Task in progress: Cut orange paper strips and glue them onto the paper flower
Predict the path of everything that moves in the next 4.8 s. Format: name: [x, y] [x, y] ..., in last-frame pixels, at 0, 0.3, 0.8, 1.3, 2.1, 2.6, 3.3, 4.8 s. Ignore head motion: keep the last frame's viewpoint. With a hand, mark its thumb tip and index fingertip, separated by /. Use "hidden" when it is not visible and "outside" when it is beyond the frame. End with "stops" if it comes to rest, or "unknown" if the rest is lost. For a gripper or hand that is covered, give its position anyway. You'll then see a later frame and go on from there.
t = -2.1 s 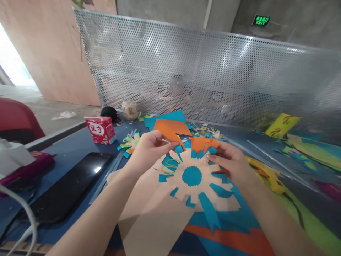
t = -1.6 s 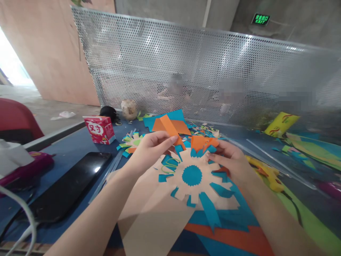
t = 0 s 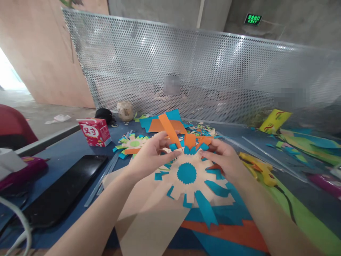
left hand: [183, 154]/[182, 133] [182, 152]/[180, 140] [181, 153]/[177, 140] [181, 151]/[179, 142] [183, 155]/[180, 143] [180, 150]/[176, 139] [165, 135]/[160, 118] [169, 137]/[179, 142]

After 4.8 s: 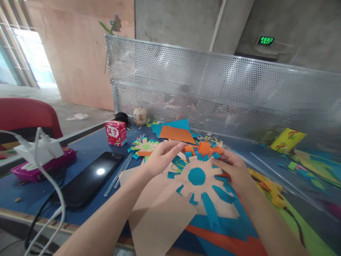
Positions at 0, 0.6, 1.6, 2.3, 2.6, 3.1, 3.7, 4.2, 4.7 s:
blue, orange and beige paper flower: [197, 176] [198, 175] [197, 176] [197, 174] [213, 152] [197, 152] [196, 153] stops
left hand: [183, 144]/[190, 149] [187, 147]/[190, 153] [187, 146]/[185, 153] [186, 146]/[188, 144] [182, 143]/[175, 136] [184, 156]/[181, 149] [186, 160]/[183, 149] [189, 163]/[186, 150] [188, 163]/[180, 149]
right hand: [211, 159]/[209, 151] [212, 158]/[210, 150] [210, 158]/[208, 149] [212, 158]/[211, 149] [225, 166]/[220, 162] [215, 190]/[202, 182] [213, 186]/[201, 179] [213, 188]/[199, 179] [211, 191]/[198, 180]

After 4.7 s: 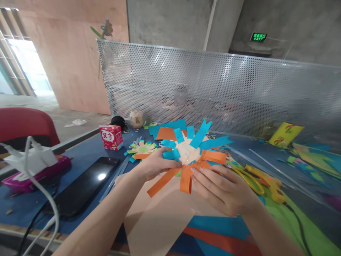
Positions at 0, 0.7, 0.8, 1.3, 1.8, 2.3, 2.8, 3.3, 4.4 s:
blue, orange and beige paper flower: [189, 152] [189, 151] [189, 152] [197, 152] [196, 155] [198, 154] [198, 155] [211, 140] [194, 177]
left hand: [183, 164]/[176, 150] [181, 158]/[175, 150] [181, 158]/[176, 151] [172, 153]/[174, 137] [176, 161]/[188, 149] [175, 152]/[177, 143] [180, 157]/[184, 141] [162, 147]/[164, 137] [180, 138]/[187, 134]
right hand: [207, 191]/[194, 181] [205, 166]/[197, 159] [205, 165]/[196, 158] [218, 163]/[206, 157] [214, 167]/[204, 160] [215, 166]/[207, 160] [217, 167]/[206, 160] [224, 147]/[224, 146] [207, 170]/[208, 168]

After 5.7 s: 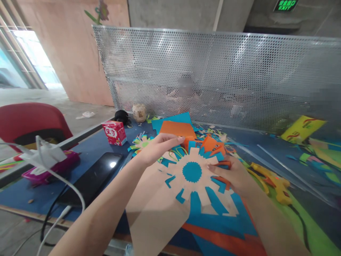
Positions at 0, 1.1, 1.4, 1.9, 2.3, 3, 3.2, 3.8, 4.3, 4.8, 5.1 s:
blue, orange and beige paper flower: [192, 171] [192, 166] [191, 167] [191, 167] [190, 167] [189, 170] [188, 172] [187, 172] [188, 172] [188, 172] [193, 161]
left hand: [183, 138]/[185, 148] [193, 152]/[186, 148] [192, 152]/[185, 148] [192, 153]/[185, 149] [189, 149]/[186, 147] [189, 153]/[188, 143] [191, 151]/[187, 144] [190, 152]/[182, 146] [187, 147]/[181, 147] [186, 141]/[181, 147] [192, 157]/[190, 146]
right hand: [206, 165]/[207, 164] [206, 161]/[207, 163] [204, 160]/[206, 163] [203, 162]/[205, 163] [204, 161]/[204, 164] [201, 165]/[206, 167] [201, 166]/[204, 167] [201, 166]/[204, 168] [201, 165]/[203, 168] [202, 166]/[202, 166] [207, 158]/[209, 163]

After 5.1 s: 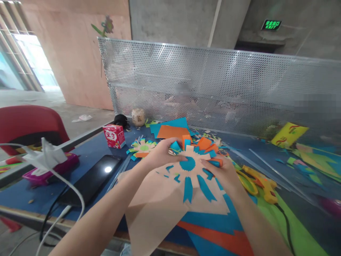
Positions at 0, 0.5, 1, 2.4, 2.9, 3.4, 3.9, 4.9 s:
blue, orange and beige paper flower: [188, 163] [205, 166] [206, 165] [181, 134] [180, 133] [178, 139] [181, 140] [182, 139]
yellow hot glue gun: [264, 183] [264, 183] [264, 183] hidden hidden [219, 141] [211, 146] [211, 144]
left hand: [187, 159]/[185, 149] [187, 176]/[193, 183] [186, 180]/[207, 187] [177, 143]/[173, 139] [176, 140]/[171, 138] [175, 143]/[172, 141] [179, 144]/[176, 139] [179, 144]/[176, 138]
right hand: [201, 160]/[203, 165] [226, 170]/[218, 176] [230, 172]/[222, 168] [256, 151]/[274, 150] unknown

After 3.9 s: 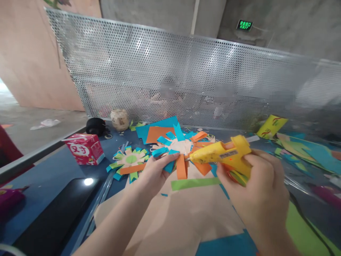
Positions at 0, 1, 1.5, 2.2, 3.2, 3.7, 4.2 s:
blue, orange and beige paper flower: [181, 148] [182, 147] [181, 146] [183, 146] [184, 147] [188, 150] [189, 150]
yellow hot glue gun: [226, 156] [227, 154] [226, 154] [229, 153] [272, 185] stops
left hand: [179, 153]/[174, 147] [179, 154]/[174, 146] [178, 153]/[172, 147] [182, 155]/[175, 147] [183, 156]/[178, 149] [190, 164]/[181, 158] [192, 165]/[182, 155]
right hand: [224, 163]/[239, 154] [229, 163]/[238, 158] [229, 164]/[237, 159] [231, 163]/[240, 159] [207, 153]/[202, 159] [204, 158]/[204, 156] [205, 159]/[206, 157]

